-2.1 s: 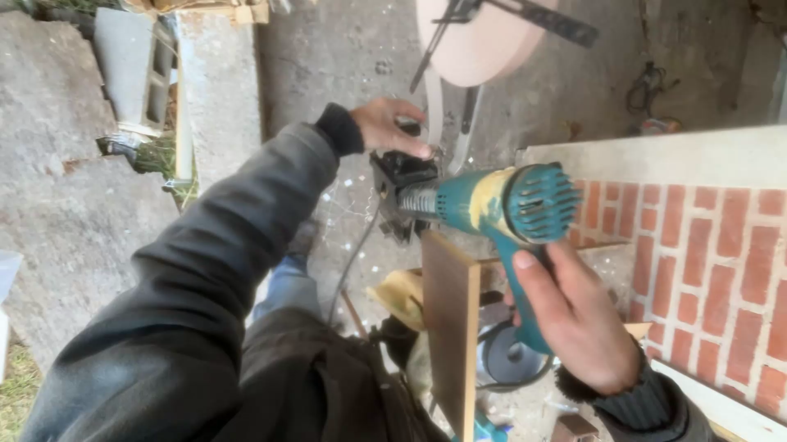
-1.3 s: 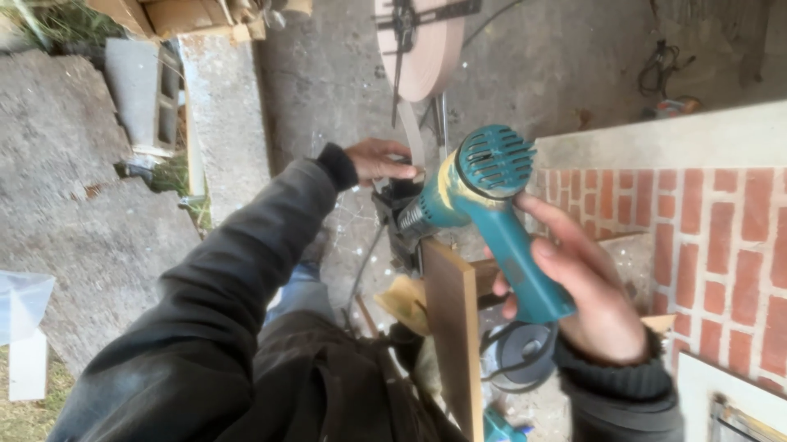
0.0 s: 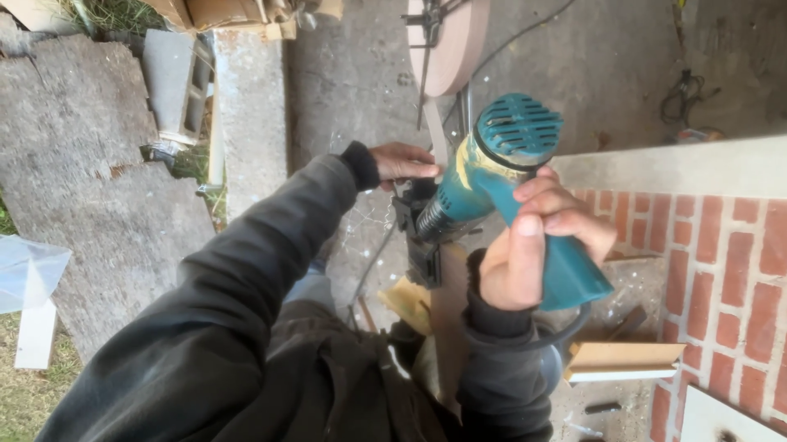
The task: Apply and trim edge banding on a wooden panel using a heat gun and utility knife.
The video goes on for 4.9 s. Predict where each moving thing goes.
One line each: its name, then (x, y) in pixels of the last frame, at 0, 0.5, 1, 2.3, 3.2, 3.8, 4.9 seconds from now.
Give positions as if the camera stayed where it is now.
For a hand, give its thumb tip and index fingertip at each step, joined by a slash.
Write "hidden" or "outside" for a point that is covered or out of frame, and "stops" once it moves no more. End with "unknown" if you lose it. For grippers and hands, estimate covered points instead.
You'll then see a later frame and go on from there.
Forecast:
teal heat gun edge bander with banding roll: (470, 187) (475, 190) (483, 194) (507, 192) (507, 188) (506, 186) (542, 186)
left hand: (436, 169)/(433, 162) (436, 171)/(433, 171) (440, 173)/(437, 163) (431, 217)/(435, 223) (432, 210)/(440, 215) (432, 206)/(439, 212) (418, 103)/(418, 95)
right hand: (533, 216)/(562, 221) (535, 217)/(566, 227) (552, 227)/(587, 239) (594, 241)/(636, 261) (596, 241)/(640, 262) (602, 240)/(643, 260) (668, 243)/(718, 268)

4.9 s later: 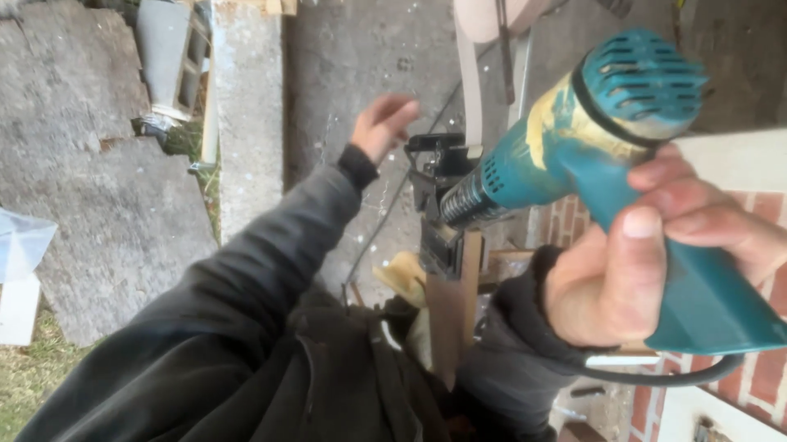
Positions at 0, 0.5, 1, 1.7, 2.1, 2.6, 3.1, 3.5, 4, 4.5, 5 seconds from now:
teal heat gun edge bander with banding roll: (526, 166) (495, 189) (494, 181) (498, 183) (498, 182) (499, 188) (502, 192) (505, 210) (506, 229) (500, 249) (491, 278)
left hand: (405, 111)/(405, 105) (443, 157)/(447, 148) (442, 154)/(447, 147) (443, 153)/(449, 146) (442, 148)/(448, 140) (440, 141)/(448, 134) (444, 135)/(451, 130) (457, 135)/(462, 125) (463, 128)/(470, 119) (469, 128)/(473, 116) (470, 131)/(477, 120)
right hand: (645, 212)/(692, 235) (598, 246)/(645, 260) (607, 231)/(654, 244) (627, 238)/(671, 263) (631, 264)/(681, 281) (659, 303)/(696, 314) (659, 333)/(706, 344) (654, 367)/(705, 382) (643, 429)/(675, 434) outside/(618, 434) outside/(588, 407)

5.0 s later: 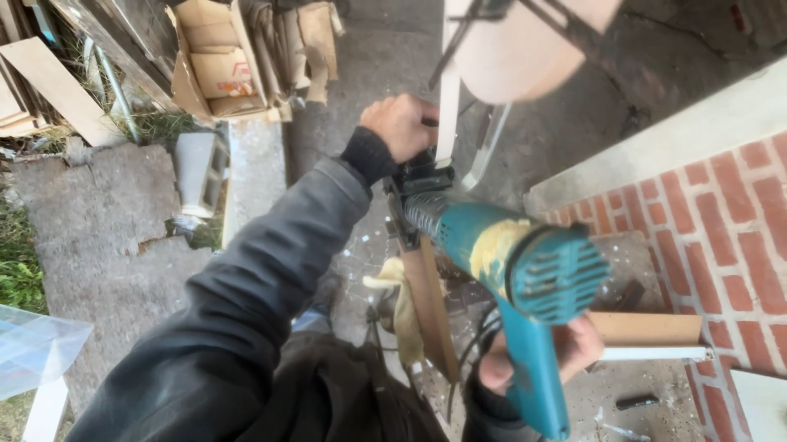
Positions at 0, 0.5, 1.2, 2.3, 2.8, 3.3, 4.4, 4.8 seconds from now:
teal heat gun edge bander with banding roll: (470, 236) (473, 278) (472, 310) hidden hidden (476, 335) (483, 339) (488, 339)
wooden panel: (427, 295) (427, 295) (427, 295) (417, 258) (415, 255) (418, 261) (416, 242) (414, 231)
left hand: (440, 128)/(446, 120) (456, 144)/(458, 131) (457, 161)/(449, 109) (424, 157)/(423, 162) (416, 152)/(418, 154) (417, 150)/(405, 155) (421, 142)/(410, 148) (422, 137)/(420, 139)
right hand: (498, 367)/(562, 313) (545, 341)/(476, 327) (450, 363)/(474, 342) unknown

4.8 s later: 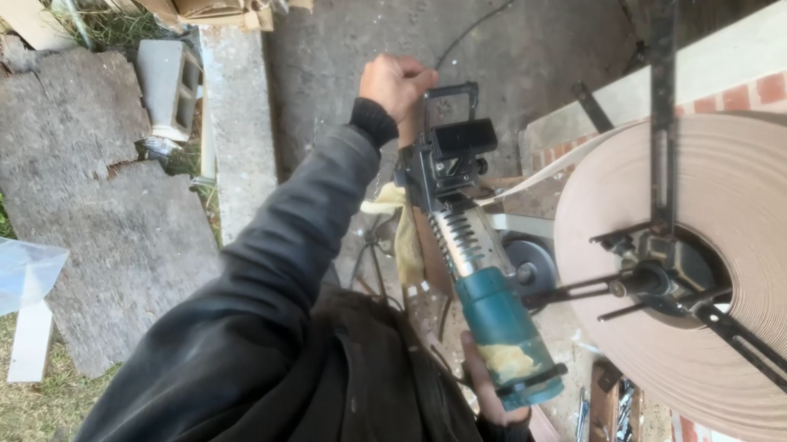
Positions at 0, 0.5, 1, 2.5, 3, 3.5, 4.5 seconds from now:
teal heat gun edge bander with banding roll: (484, 295) (490, 293) (491, 301) hidden hidden hidden (494, 329)
wooden panel: (417, 184) (424, 180) (423, 183) (424, 130) (414, 123) (415, 131) (419, 154)
left hand: (432, 76)/(429, 78) (436, 90)/(428, 66) (438, 81)/(431, 74) (376, 67)/(388, 59) (378, 83)/(385, 76) (488, 119)/(474, 64) (505, 192)/(491, 155)
right hand: (469, 341)/(478, 336) (501, 335)/(486, 346) (494, 343)/(489, 386) unknown

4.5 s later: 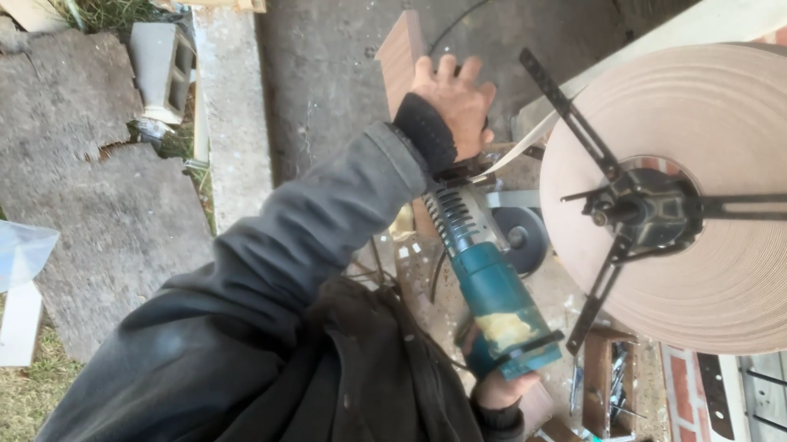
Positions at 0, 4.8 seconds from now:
teal heat gun edge bander with banding roll: (482, 270) (472, 282)
left hand: (488, 132)/(474, 98) (481, 150)/(471, 118)

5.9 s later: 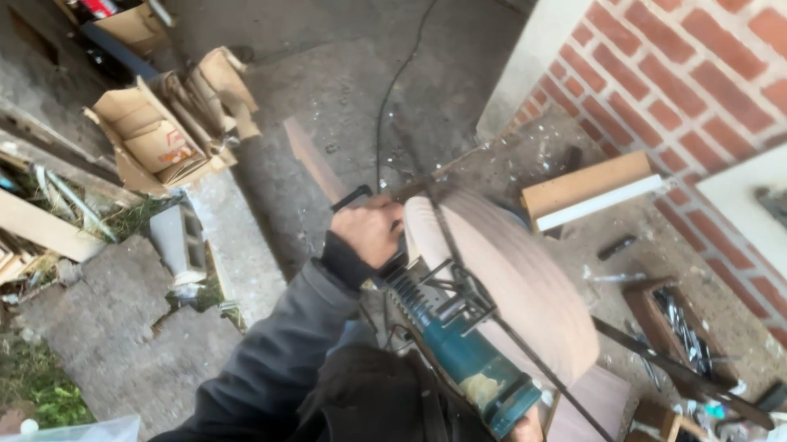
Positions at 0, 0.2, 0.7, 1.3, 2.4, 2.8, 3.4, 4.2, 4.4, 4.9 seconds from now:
teal heat gun edge bander with banding roll: (453, 338) (476, 333) (495, 345) (486, 337) (583, 396) (643, 371) (620, 381) (608, 339) (608, 339) hidden
wooden panel: (320, 169) (320, 169) (320, 169) (320, 169) (320, 169) (320, 169) (327, 194) (299, 133) (328, 173) (356, 243)
small teal edge trimmer: hidden hidden (541, 296) (541, 296) (541, 296) (541, 296) (541, 296) (541, 296) (531, 319) (511, 366)
left hand: (404, 222)/(403, 219) (410, 220)/(404, 214) (415, 224)/(403, 214) (344, 225)/(343, 212) (444, 245)/(446, 239) (564, 270)/(589, 246) (405, 241)/(410, 221) (401, 232)/(405, 210) (418, 266)/(423, 247) (388, 210)/(382, 188)
right hand: outside/(511, 400) (519, 431)/(506, 380) (482, 440)/(477, 388) (543, 416)/(502, 356) (543, 415)/(527, 379) (524, 374)/(541, 370) (531, 384)/(555, 390) (482, 358)/(494, 366) (482, 332)/(490, 320) (515, 384)/(523, 374)

